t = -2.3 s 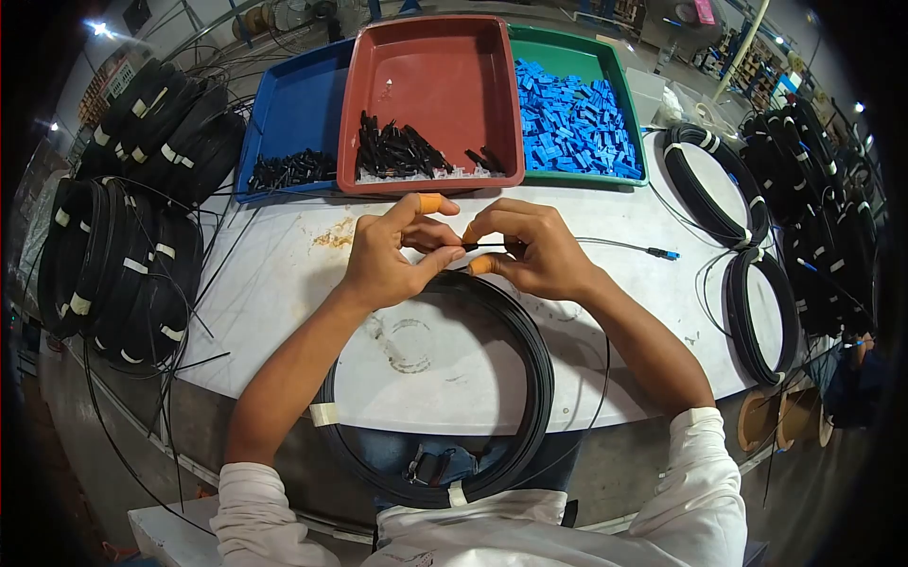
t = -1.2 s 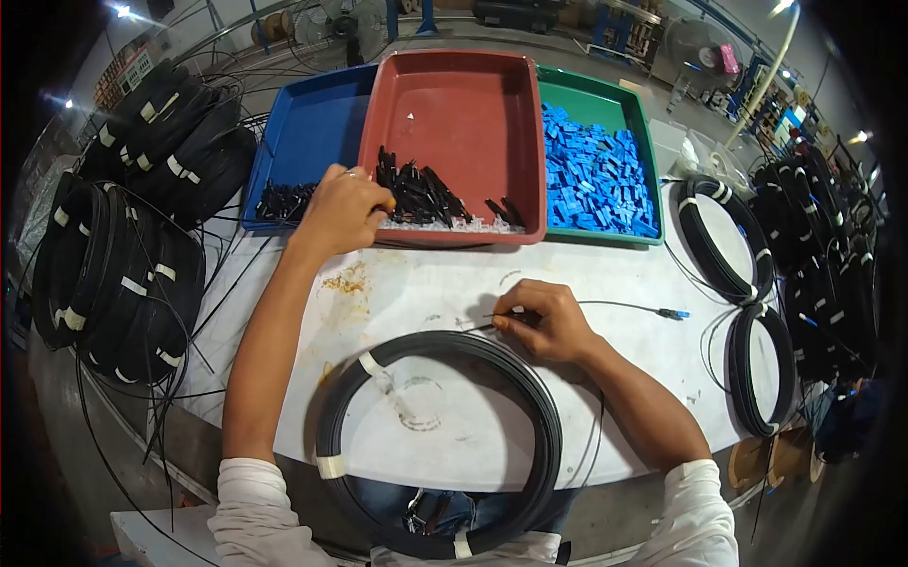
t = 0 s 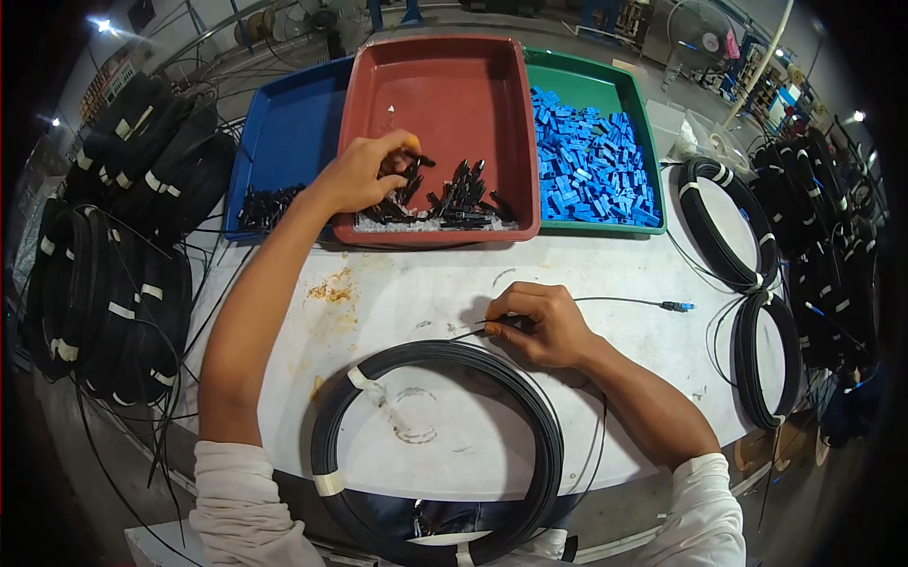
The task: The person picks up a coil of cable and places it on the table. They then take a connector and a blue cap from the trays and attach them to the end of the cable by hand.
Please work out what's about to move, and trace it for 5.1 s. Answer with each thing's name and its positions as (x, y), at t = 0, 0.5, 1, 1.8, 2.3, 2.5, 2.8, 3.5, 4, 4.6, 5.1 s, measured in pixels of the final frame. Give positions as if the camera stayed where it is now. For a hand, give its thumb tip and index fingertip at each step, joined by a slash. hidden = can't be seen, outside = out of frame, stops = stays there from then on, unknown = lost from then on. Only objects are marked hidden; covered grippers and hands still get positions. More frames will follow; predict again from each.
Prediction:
black connector: (416, 157) (424, 179) (449, 247) (448, 254) (452, 254) (450, 253) (443, 252) (453, 277) (476, 279) (470, 296) (490, 305)
left hand: (399, 184)/(415, 158) (421, 192)/(415, 139) (452, 266)/(439, 205) (458, 276)/(444, 229) (465, 281)/(454, 231) (460, 279)/(449, 231) (452, 276)/(439, 231) (464, 295)/(443, 240) (477, 302)/(439, 226) (465, 301)/(457, 254) (487, 316)/(487, 279)
right hand: (497, 328)/(495, 318) (497, 327)/(496, 318) (507, 313)/(509, 306) (503, 323)/(505, 313) (502, 325)/(504, 315) (503, 325)/(505, 315) (504, 327)/(505, 317) (505, 321)/(508, 312) (508, 316)/(512, 313) (497, 326)/(498, 319) (506, 307)/(505, 288)

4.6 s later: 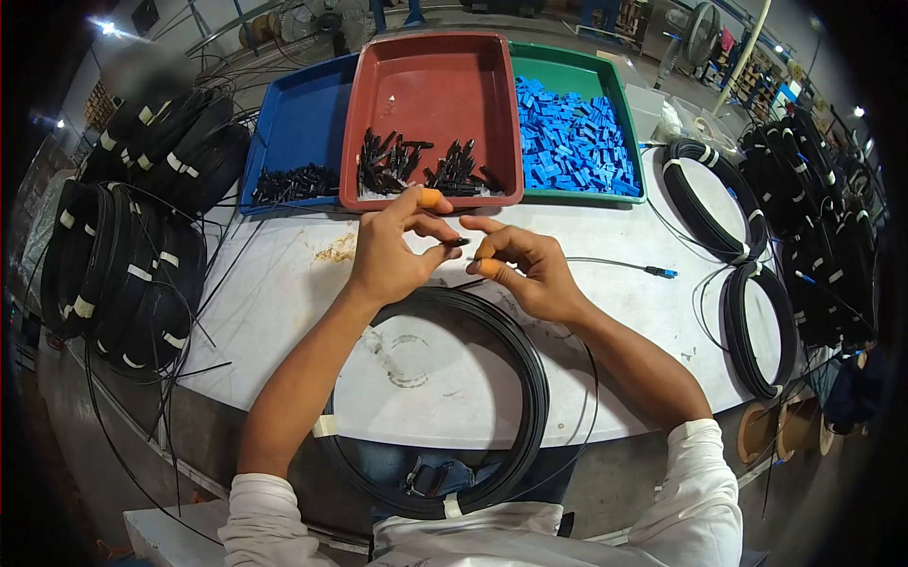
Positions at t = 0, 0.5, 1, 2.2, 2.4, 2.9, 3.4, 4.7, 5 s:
black connector: (455, 242) (473, 248) (472, 261) (446, 232) (445, 232) (466, 253) (471, 261) (450, 135) hidden
left hand: (452, 248)/(443, 204) (470, 258)/(469, 223) (474, 270)/(489, 244) (445, 237)/(434, 208) (435, 234)/(434, 220) (449, 252)/(453, 247) (452, 259)/(460, 252) (452, 140)/(458, 132) (427, 130)/(433, 117)
right hand: (479, 267)/(480, 261) (487, 249)/(486, 235) (485, 259)/(484, 247) (503, 255)/(503, 247) (496, 270)/(495, 262) (490, 262)/(490, 254) (489, 269)/(488, 264) (490, 293)/(488, 284) (485, 293)/(483, 283)

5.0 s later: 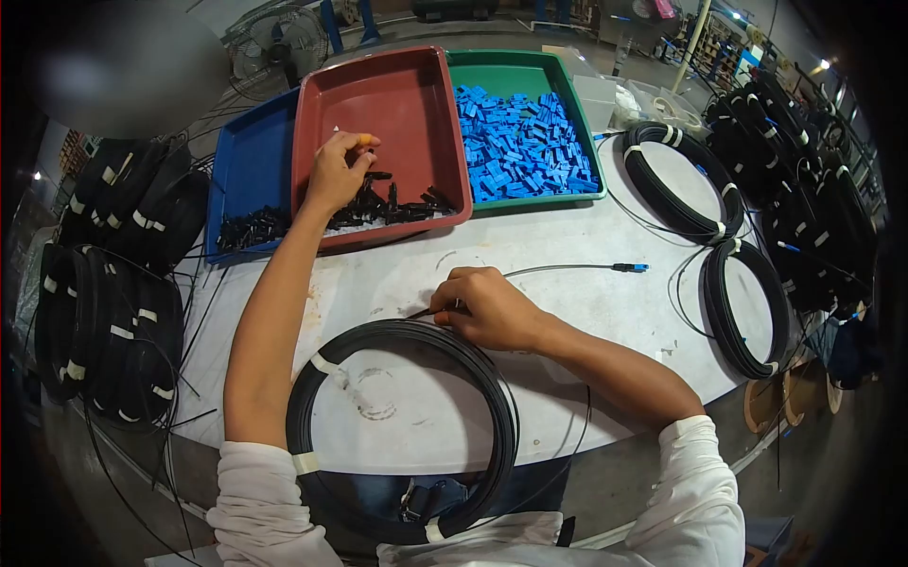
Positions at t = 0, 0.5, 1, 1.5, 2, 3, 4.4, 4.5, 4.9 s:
black connector: hidden hidden hidden hidden (406, 186) (407, 262) (408, 291) (408, 296) (405, 290)
left hand: (368, 158)/(373, 143) (349, 196)/(353, 184) (318, 198)/(315, 189) (439, 202)/(446, 195) (395, 191)/(410, 184) (405, 288)/(395, 253) (395, 303)/(394, 241) (395, 303)/(397, 242) (396, 288)/(396, 241)
right hand: (440, 319)/(437, 308) (442, 318)/(438, 308) (440, 301)/(440, 293) (440, 304)/(440, 295) (441, 309)/(442, 298) (433, 280)/(422, 253) (440, 285)/(433, 274) (440, 296)/(429, 285) (426, 307)/(422, 292)

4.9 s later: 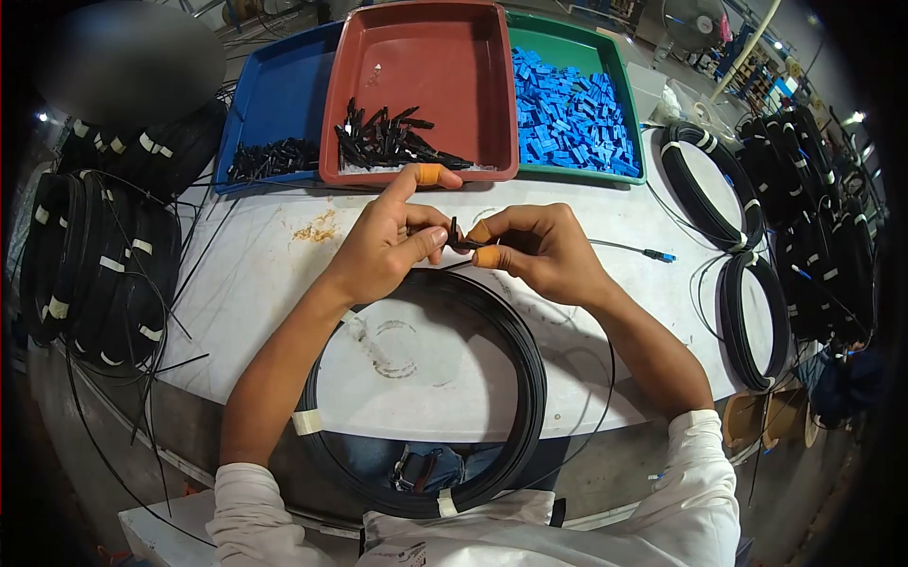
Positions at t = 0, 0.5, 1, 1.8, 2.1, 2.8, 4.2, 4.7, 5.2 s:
black connector: (454, 237) (446, 227) (439, 225) (441, 229) (445, 231) (451, 236) (453, 239) (450, 244) (427, 217)
left hand: (447, 233)/(451, 183) (463, 242)/(454, 194) (449, 232)/(433, 205) (441, 227)/(448, 207) (442, 226)/(452, 209) (432, 223)/(455, 220) (441, 225)/(446, 229) (424, 235)/(438, 234) (430, 213)/(423, 215)
right hand: (476, 258)/(471, 242) (481, 229)/(480, 227) (490, 244)/(491, 231) (490, 252)/(486, 242) (487, 255)/(484, 246) (486, 257)/(485, 249) (478, 258)/(481, 251) (465, 263)/(469, 257) (484, 253)/(487, 230)

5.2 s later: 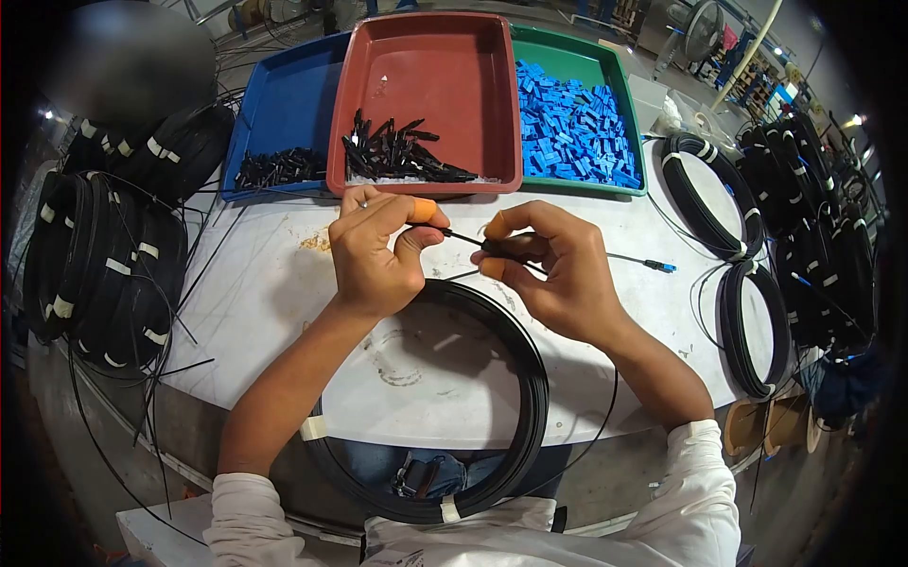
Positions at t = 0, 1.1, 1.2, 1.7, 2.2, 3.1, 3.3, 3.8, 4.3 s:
black connector: (434, 228) (471, 252) (475, 254) (471, 240) (466, 241) (473, 242) (465, 225) (461, 246) (468, 249)
left hand: (437, 224)/(430, 227) (464, 264)/(471, 255) (463, 260)/(467, 243) (456, 241)/(456, 236) (455, 237)/(457, 231) (447, 237)/(452, 233) (448, 228)/(456, 198) (466, 254)/(453, 206) (466, 254)/(457, 201)
right hand: (489, 264)/(492, 242) (488, 274)/(489, 258) (492, 266)/(493, 248) (498, 255)/(488, 236) (507, 253)/(492, 245) (487, 250)/(489, 237) (506, 242)/(501, 236) (498, 256)/(491, 250) (491, 261)/(496, 256)

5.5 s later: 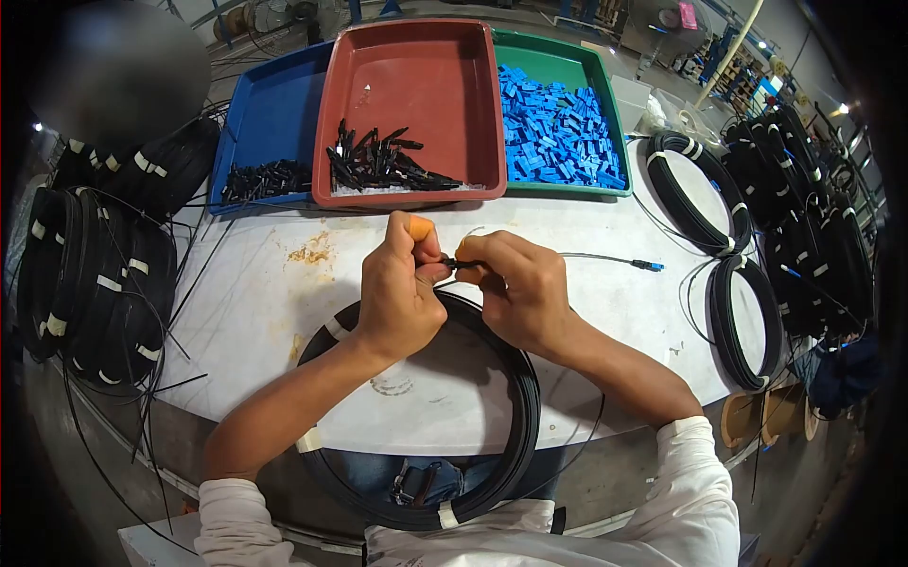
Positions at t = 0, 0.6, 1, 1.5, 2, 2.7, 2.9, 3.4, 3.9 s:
black connector: (450, 262) (455, 264) (453, 259) (455, 266) (448, 262) (457, 238) (449, 250) (444, 261) (446, 278)
left hand: (430, 261)/(427, 242) (437, 264)/(424, 239) (440, 254)/(425, 231) (429, 261)/(436, 254) (423, 264)/(428, 247) (439, 247)/(421, 200) (442, 257)/(427, 211) (424, 248)/(413, 226) (427, 269)/(435, 229)
right hand: (477, 270)/(465, 253) (484, 275)/(469, 263) (479, 273)/(474, 255) (479, 269)/(468, 253) (473, 271)/(464, 256) (490, 259)/(477, 242) (484, 266)/(470, 253) (481, 273)/(460, 263) (492, 278)/(458, 272)

